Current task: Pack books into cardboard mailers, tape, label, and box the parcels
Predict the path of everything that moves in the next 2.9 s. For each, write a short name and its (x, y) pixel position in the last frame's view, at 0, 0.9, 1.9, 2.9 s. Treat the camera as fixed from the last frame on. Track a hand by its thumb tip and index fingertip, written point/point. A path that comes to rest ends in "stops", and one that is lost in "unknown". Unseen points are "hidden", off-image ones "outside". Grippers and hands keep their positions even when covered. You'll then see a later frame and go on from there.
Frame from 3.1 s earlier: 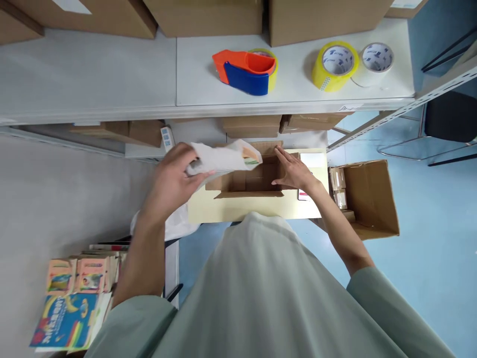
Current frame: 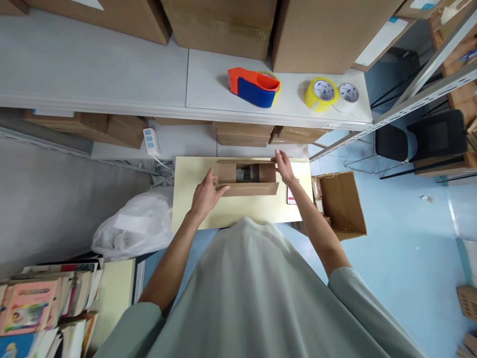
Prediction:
small cardboard mailer box: (247, 178) (242, 193) (240, 197) (208, 210)
orange and blue tape dispenser: (254, 87) (254, 87) (254, 87) (248, 96)
left hand: (228, 186)/(214, 165) (222, 196)/(218, 186) (221, 199)/(220, 193) (188, 155)/(191, 140)
right hand: (272, 152)/(272, 147) (267, 194)/(269, 185) (263, 201)/(267, 188) (250, 108)/(260, 94)

